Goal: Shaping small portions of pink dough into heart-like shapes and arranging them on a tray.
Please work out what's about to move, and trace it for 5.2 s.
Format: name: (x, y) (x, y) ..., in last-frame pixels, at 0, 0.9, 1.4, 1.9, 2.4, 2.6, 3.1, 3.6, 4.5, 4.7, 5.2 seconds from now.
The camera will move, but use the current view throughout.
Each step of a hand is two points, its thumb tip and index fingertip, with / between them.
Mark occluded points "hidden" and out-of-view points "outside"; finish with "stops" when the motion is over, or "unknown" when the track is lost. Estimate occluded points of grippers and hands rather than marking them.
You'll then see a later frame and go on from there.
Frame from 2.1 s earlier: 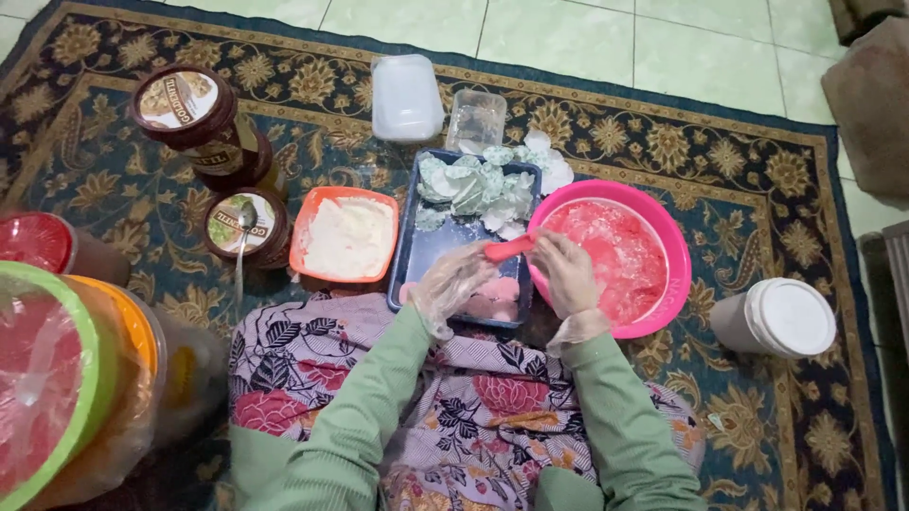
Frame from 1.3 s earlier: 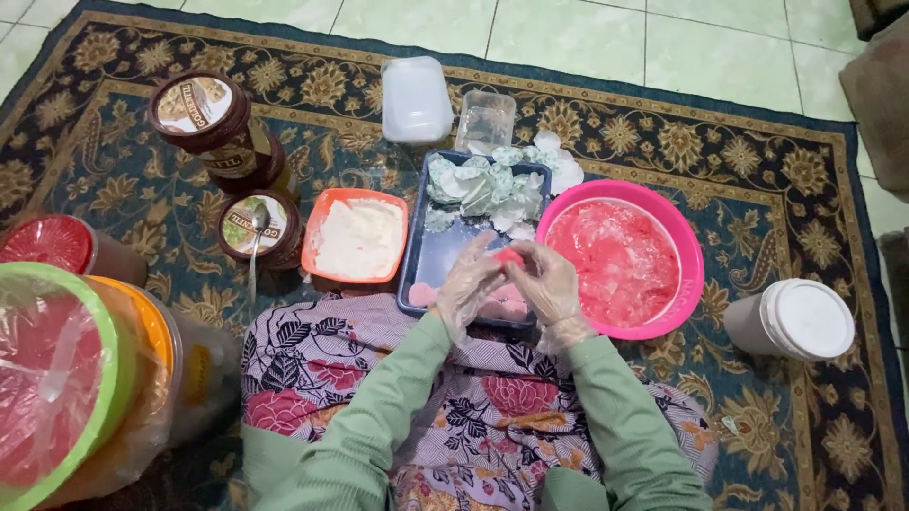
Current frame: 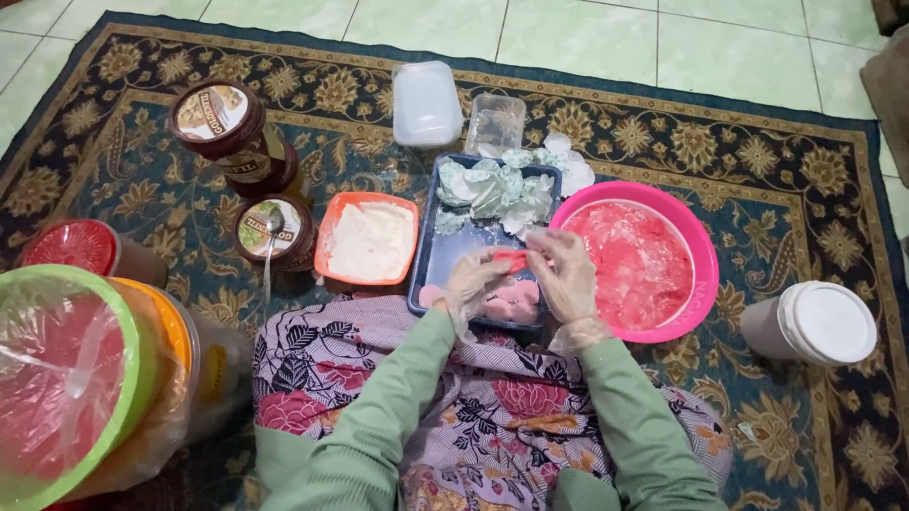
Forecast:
small piece of pink dough: (513, 260) (526, 257) (529, 258) (519, 254) (524, 241) (524, 247) (521, 250) (521, 252) (524, 239) (523, 239) (520, 251)
left hand: (517, 260)/(518, 250) (514, 260)/(518, 249) (512, 251)/(518, 249) (514, 246)/(514, 247) (509, 237)/(514, 232) (524, 233)/(530, 229) (515, 241)/(524, 234) (527, 246)/(525, 251) (506, 231)/(506, 234) (498, 232)/(499, 232) (515, 241)/(518, 238)
right hand: (528, 253)/(531, 236) (552, 240)/(552, 237) (548, 238)/(549, 253) (534, 247)/(532, 248) (546, 228)/(542, 232) (531, 244)/(530, 239) (511, 269)/(521, 227) (515, 257)/(522, 242) (546, 240)/(553, 236) (552, 238)/(559, 234) (525, 251)/(528, 238)

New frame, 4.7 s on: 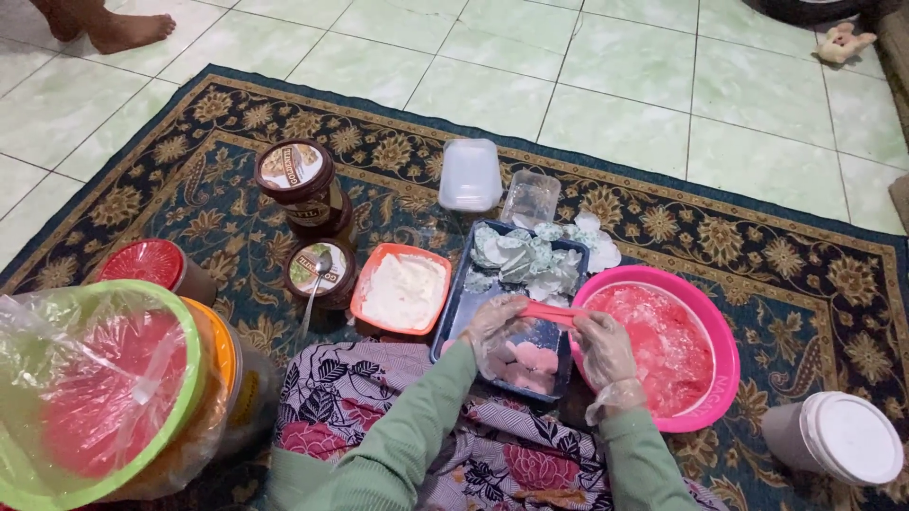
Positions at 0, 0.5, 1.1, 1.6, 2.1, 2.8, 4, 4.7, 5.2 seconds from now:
left hand: (526, 303)/(526, 302) (542, 315)/(545, 312) (551, 326)/(555, 323) (547, 322)/(547, 316) (543, 317)/(547, 314) (550, 319)/(548, 317) (562, 330)/(564, 313) (548, 308)/(550, 308) (535, 304)/(540, 309)
right hand: (577, 315)/(583, 313) (550, 325)/(554, 313) (540, 332)/(551, 316) (561, 324)/(563, 321) (573, 311)/(573, 307) (543, 328)/(549, 311) (552, 323)/(564, 298) (565, 316)/(567, 307) (568, 316)/(566, 301)

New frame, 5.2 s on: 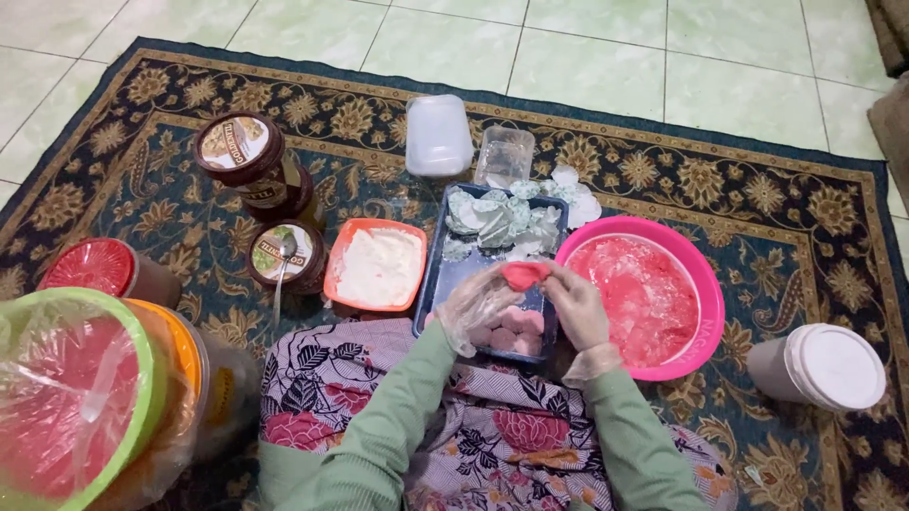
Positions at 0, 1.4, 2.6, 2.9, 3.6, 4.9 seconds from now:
left hand: (508, 272)/(513, 276) (513, 272)/(516, 265) (535, 284)/(534, 274) (521, 276)/(522, 268) (526, 283)/(531, 274) (530, 274)/(534, 268)
right hand: (544, 280)/(542, 265) (539, 281)/(544, 272) (534, 290)/(539, 274) (544, 281)/(551, 270) (512, 304)/(529, 262) (541, 276)/(549, 257)

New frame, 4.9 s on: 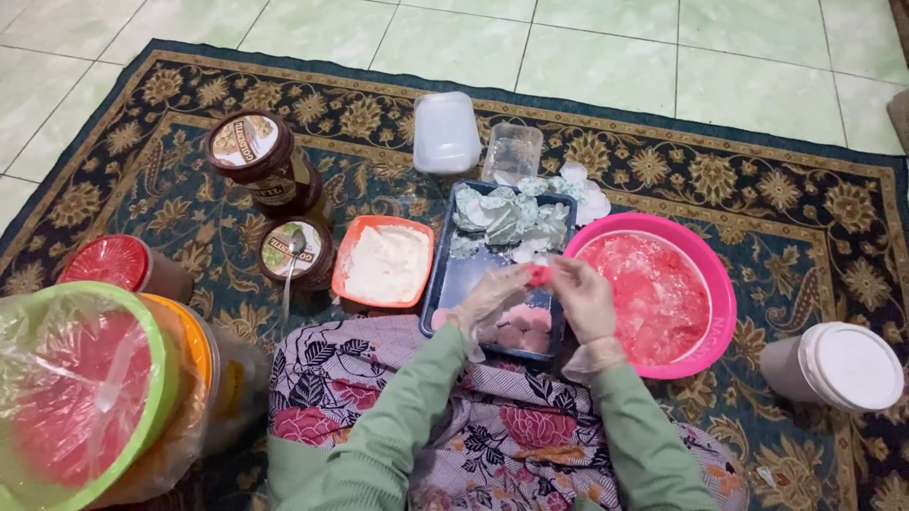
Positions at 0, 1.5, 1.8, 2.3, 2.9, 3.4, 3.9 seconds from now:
right hand: (549, 273)/(556, 254) (534, 283)/(534, 272) (529, 296)/(549, 252) (545, 284)/(550, 274) (566, 267)/(569, 251) (522, 299)/(533, 262) (557, 277)/(556, 271)

